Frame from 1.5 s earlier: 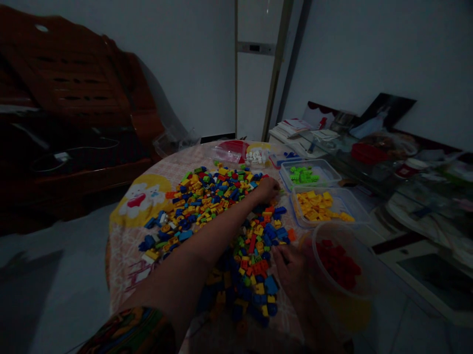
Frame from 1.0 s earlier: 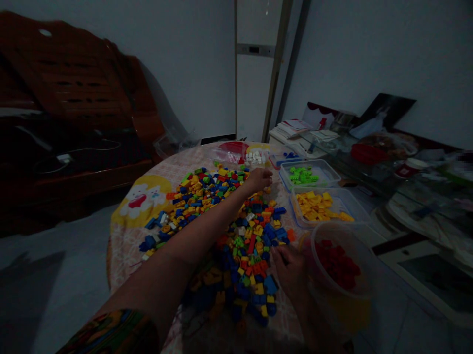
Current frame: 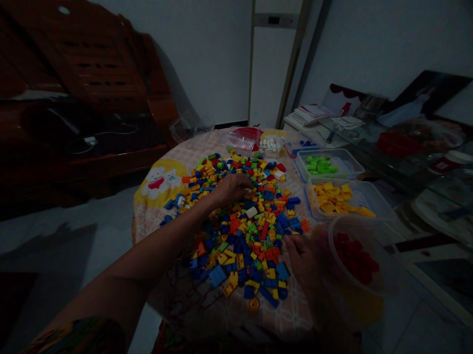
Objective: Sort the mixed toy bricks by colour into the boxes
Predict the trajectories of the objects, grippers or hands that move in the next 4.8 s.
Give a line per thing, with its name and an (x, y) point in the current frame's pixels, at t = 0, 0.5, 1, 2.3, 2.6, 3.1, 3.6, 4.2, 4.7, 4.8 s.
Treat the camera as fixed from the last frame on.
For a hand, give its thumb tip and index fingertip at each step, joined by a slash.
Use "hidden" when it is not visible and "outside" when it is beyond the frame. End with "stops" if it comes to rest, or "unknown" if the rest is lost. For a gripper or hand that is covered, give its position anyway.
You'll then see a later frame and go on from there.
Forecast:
left hand: (249, 193)/(253, 192) (253, 194)/(257, 187) (263, 216)/(269, 210) (250, 184)/(252, 186) (253, 181)/(256, 179) (275, 180)/(275, 176) (284, 177)/(287, 170) (248, 186)/(251, 185) (255, 186)/(257, 186) (256, 187)/(259, 186)

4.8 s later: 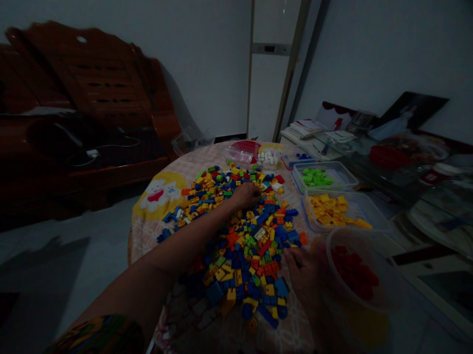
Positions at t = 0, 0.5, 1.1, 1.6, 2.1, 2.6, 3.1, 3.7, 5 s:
left hand: (255, 199)/(258, 198) (261, 199)/(267, 201) (264, 197)/(267, 197) (267, 195)/(269, 192) (296, 173)/(298, 163) (248, 200)/(252, 199) (251, 199)/(248, 202) (266, 194)/(265, 195) (253, 199)/(257, 197)

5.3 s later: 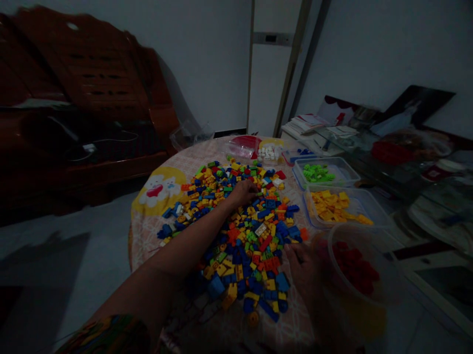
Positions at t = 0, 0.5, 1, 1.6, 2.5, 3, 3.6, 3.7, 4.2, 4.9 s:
left hand: (257, 196)/(257, 196) (259, 192)/(261, 190) (259, 192)/(258, 193) (299, 182)/(300, 183) (249, 174)/(255, 172) (263, 182)/(265, 178) (265, 195)/(272, 191) (264, 195)/(271, 192) (270, 199)/(268, 202) (276, 182)/(283, 175)

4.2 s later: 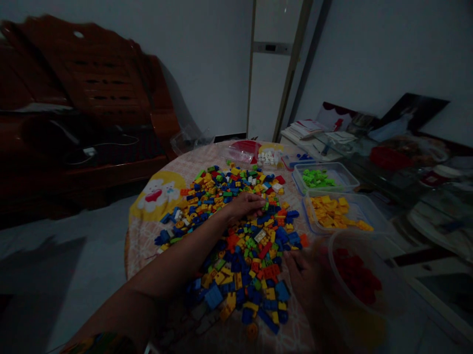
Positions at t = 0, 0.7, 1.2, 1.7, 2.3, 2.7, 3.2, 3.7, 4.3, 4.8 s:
left hand: (270, 204)/(268, 207) (276, 187)/(282, 181) (256, 228)/(267, 223) (264, 230)/(272, 229) (278, 237)/(276, 242) (299, 194)/(299, 191) (287, 211)/(288, 208) (277, 253)/(283, 251) (279, 254)/(284, 251) (285, 244)/(285, 241)
right hand: (287, 253)/(284, 261) (287, 253)/(287, 264) (287, 252)/(287, 261) (291, 251)/(290, 263) (290, 252)/(290, 263) (289, 252)/(288, 264) (289, 251)/(289, 265) (297, 250)/(289, 259) stops

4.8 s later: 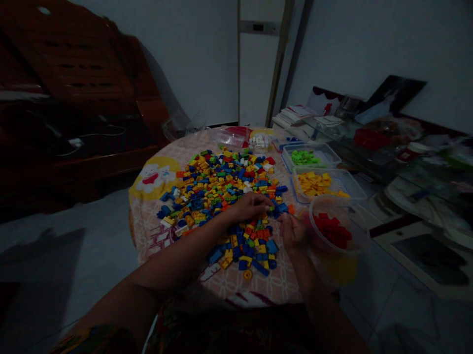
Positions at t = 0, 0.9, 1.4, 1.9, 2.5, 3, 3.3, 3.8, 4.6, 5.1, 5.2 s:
green toy brick: (268, 207) (255, 173) (197, 141) (196, 147) hidden hidden hidden hidden hidden hidden hidden
left hand: (272, 210)/(273, 210) (255, 177)/(255, 174) (195, 139)/(199, 142) (198, 145)/(195, 145) (212, 161)/(209, 160) (277, 157)/(278, 152) (276, 150)/(278, 141) (227, 170)/(226, 159) (243, 180)/(246, 181) (234, 167)/(237, 164) (233, 166)/(233, 159)
right hand: (284, 215)/(277, 222) (283, 216)/(277, 224) (281, 217)/(276, 225) (279, 218)/(274, 228) (256, 193)/(257, 204) (266, 197)/(267, 210) (267, 197)/(267, 210) (265, 199)/(265, 211) (264, 197)/(262, 207) (267, 197)/(266, 211) (267, 197)/(266, 211)

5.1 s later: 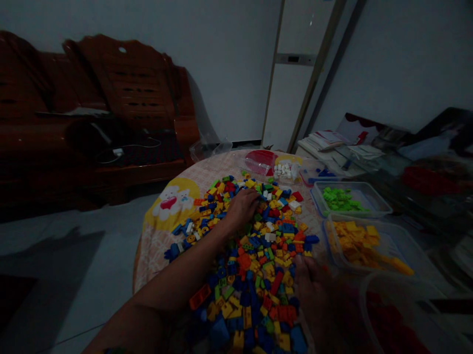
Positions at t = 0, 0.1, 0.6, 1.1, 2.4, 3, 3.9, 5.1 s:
left hand: (258, 202)/(261, 198) (256, 200)/(258, 191) (258, 198)/(261, 194) (259, 201)/(262, 201) (253, 200)/(262, 195) (266, 203)/(270, 200) (286, 207)/(280, 207) (248, 206)/(248, 202)

